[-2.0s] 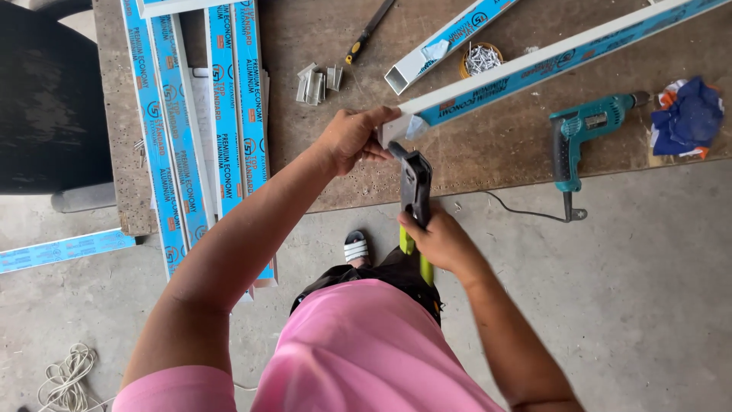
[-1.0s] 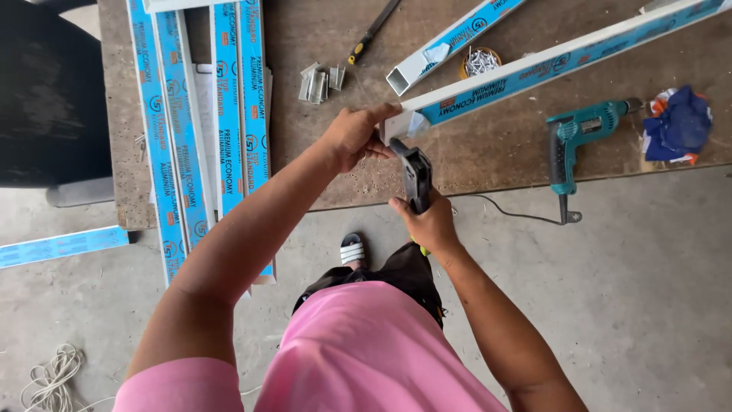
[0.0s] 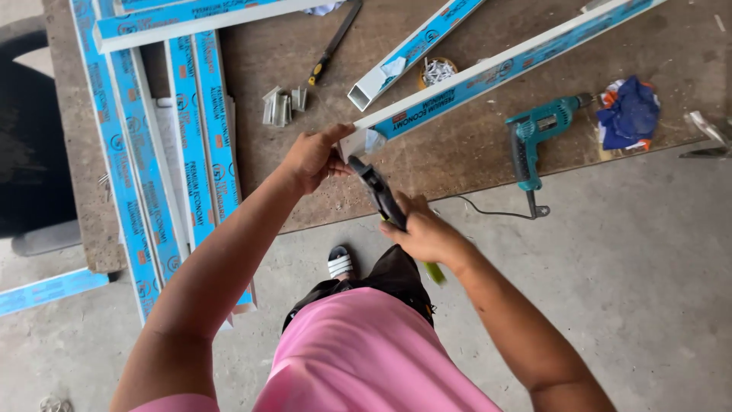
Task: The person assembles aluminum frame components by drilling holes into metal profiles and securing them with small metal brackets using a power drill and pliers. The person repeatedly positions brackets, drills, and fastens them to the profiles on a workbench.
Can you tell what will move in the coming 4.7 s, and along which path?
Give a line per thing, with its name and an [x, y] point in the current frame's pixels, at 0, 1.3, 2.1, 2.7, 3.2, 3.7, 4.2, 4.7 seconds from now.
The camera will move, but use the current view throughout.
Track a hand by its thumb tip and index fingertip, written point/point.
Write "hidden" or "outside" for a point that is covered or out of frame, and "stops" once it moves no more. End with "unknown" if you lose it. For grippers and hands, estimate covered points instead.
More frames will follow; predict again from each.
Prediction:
hand riveter with green handles: [392, 214] [529, 154] [235, 279] [260, 294] [489, 121] [655, 172] [523, 148] [501, 132]
aluminum tube with blue film: [509, 66] [545, 85] stops
blue, orange and white cloth: [628, 114] [628, 114] [363, 189] [335, 198] [561, 8] stops
small blind rivet: hidden hidden hidden hidden hidden hidden [525, 54] [509, 35]
left hand: [354, 126]/[351, 143] [544, 159]/[535, 162] [260, 274]/[257, 291] [275, 300]/[256, 303] [511, 99]/[492, 106] [458, 81]/[455, 78] [524, 41]/[518, 39] [501, 37]/[503, 27]
right hand: [380, 226]/[389, 204] [570, 167]/[569, 185] [354, 207]/[351, 190] [345, 181]/[342, 183] [497, 133]/[485, 127] [691, 160]/[648, 148] [547, 128]/[513, 140] [519, 111]/[496, 136]

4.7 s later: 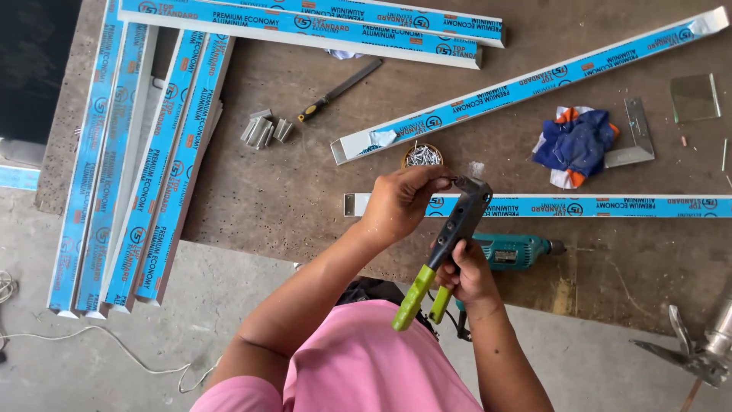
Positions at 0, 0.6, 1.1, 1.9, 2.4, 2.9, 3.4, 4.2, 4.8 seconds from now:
hand riveter with green handles: [446, 246] [538, 254] [602, 271] [581, 277] stops
aluminum tube with blue film: [555, 206] [555, 206] [548, 208] [481, 206] [481, 206] [465, 202] [469, 205] [352, 208] [360, 200]
teal power drill: [503, 253] [503, 253] [503, 253] [530, 282] [422, 220] [320, 196] [313, 198] [262, 194] [295, 203]
left hand: [445, 178]/[450, 170] [525, 204]/[550, 201] [371, 221]/[367, 182] [261, 120]/[263, 117] [304, 154]/[308, 149] [387, 197]/[379, 172] [395, 201]/[389, 174] [402, 213]/[399, 182] [407, 203]/[397, 170]
right hand: [459, 241]/[434, 250] [519, 266]/[525, 283] [586, 264]/[615, 290] [493, 295]/[561, 290] [430, 276]/[427, 232] [338, 224]/[334, 180] [332, 220]/[325, 176] [283, 214]/[273, 174] [330, 211]/[293, 182]

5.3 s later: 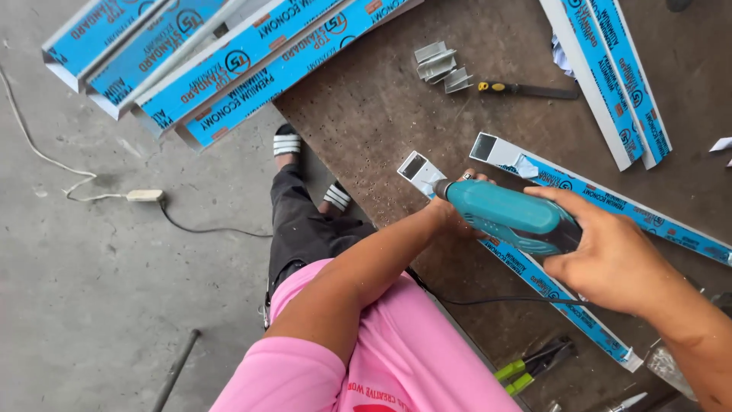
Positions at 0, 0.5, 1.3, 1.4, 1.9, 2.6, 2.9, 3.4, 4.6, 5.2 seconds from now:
aluminum tube with blue film: [526, 268] [526, 266] [524, 267] [524, 269] [540, 287] [543, 295] [545, 291] [551, 295] [544, 288] [522, 273]
teal power drill: [509, 217] [503, 216] [485, 233] [486, 238] [481, 243] [525, 230] [528, 228] [525, 230] [550, 238] [518, 231]
left hand: [485, 240]/[495, 207] [491, 235]/[499, 202] [457, 253]/[456, 224] [489, 248]/[487, 217] [516, 246]/[511, 217] [404, 224]/[427, 191] [429, 220]/[427, 193] [412, 167]/[413, 158] [425, 192]/[416, 171] [421, 188]/[413, 169]
right hand: [555, 266]/[528, 195] [547, 266]/[521, 196] [540, 278]/[495, 205] [547, 281]/[491, 209] [530, 276]/[490, 221] [520, 263]/[512, 235] [522, 264]/[515, 238] [520, 268]/[510, 243] [547, 280]/[542, 249] [550, 272]/[537, 215]

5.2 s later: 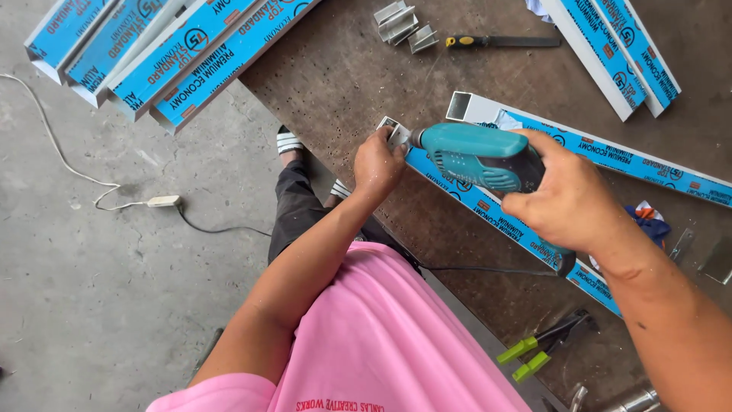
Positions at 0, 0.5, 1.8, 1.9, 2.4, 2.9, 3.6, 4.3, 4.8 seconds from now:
aluminum tube with blue film: [520, 231] [523, 234] [527, 237] [527, 241] [529, 245] [531, 243] [521, 234] stops
teal power drill: [480, 158] [475, 156] [455, 154] [452, 157] [446, 157] [450, 151] [552, 237] [444, 262] [416, 251]
small metal bracket: [399, 136] [399, 137] [396, 136] [396, 136] hidden hidden hidden hidden [369, 183]
left hand: [401, 148]/[393, 130] [399, 149]/[392, 131] [397, 151]/[394, 131] [392, 155]/[393, 131] [394, 154]/[396, 131] [393, 154]/[393, 130] [397, 139]/[379, 146] [379, 193]/[378, 182] [373, 194]/[377, 184]
right hand: [515, 196]/[501, 141] [509, 195]/[498, 141] [488, 197]/[470, 139] [492, 200]/[469, 143] [486, 199]/[465, 136] [494, 196]/[469, 136] [554, 290]/[588, 228] [448, 314]/[478, 256] [418, 298]/[448, 246]

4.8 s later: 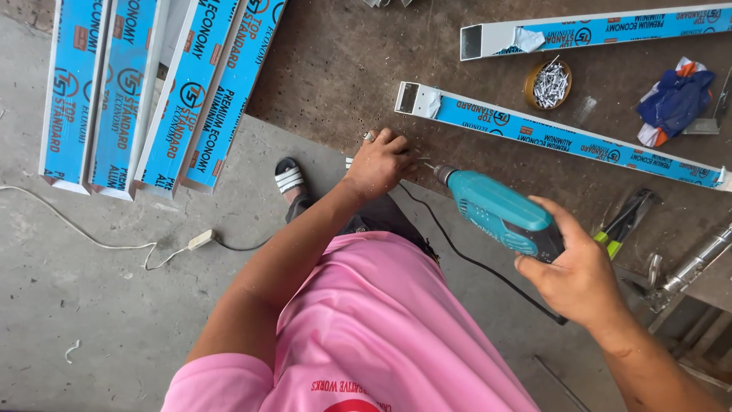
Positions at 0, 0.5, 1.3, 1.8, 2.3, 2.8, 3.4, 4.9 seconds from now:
teal power drill: [503, 215] [497, 211] [481, 215] [472, 224] [494, 224] [487, 224] [483, 217] [498, 209]
left hand: [418, 167]/[418, 156] [418, 167]/[417, 156] [414, 164]/[416, 159] [403, 165]/[412, 160] [407, 167]/[413, 161] [405, 167]/[415, 159] [403, 172]/[418, 158] [409, 164]/[404, 159]
right hand: [524, 259]/[534, 200] [519, 254]/[528, 196] [513, 264]/[504, 191] [510, 277]/[492, 199] [531, 274]/[515, 201] [540, 271]/[502, 199] [532, 259]/[495, 191] [532, 257]/[518, 195]

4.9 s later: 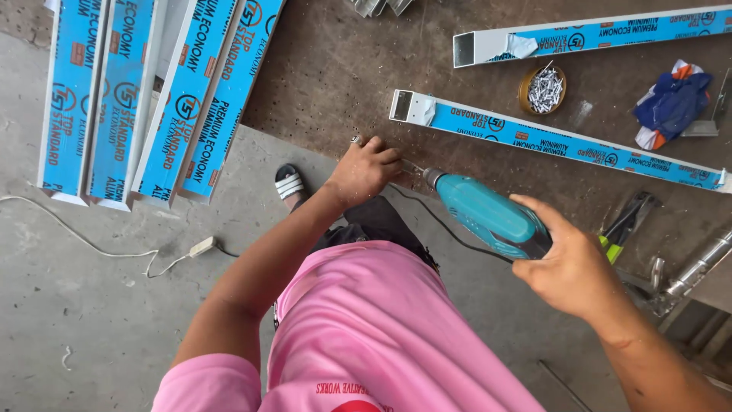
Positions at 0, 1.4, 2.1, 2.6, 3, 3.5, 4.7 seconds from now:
hand riveter with green handles: [619, 232] [619, 232] [619, 232] [619, 232] [619, 232] [619, 232] [606, 211]
teal power drill: [492, 216] [451, 217] [470, 218] [452, 221] [505, 204] [598, 233] [607, 216]
small metal bracket: [406, 168] [407, 165] [408, 165] [407, 163] [408, 161] [308, 181] hidden
left hand: [405, 171]/[400, 167] [397, 170]/[398, 172] [396, 171]/[398, 174] [398, 170]/[399, 171] [397, 169]/[400, 170] [287, 156]/[307, 177] [402, 107]/[398, 87]
right hand: [527, 265]/[512, 203] [502, 272]/[475, 196] [507, 270]/[497, 196] [501, 271]/[472, 199] [544, 254]/[528, 189] [548, 244]/[611, 234] [595, 239]/[596, 198]

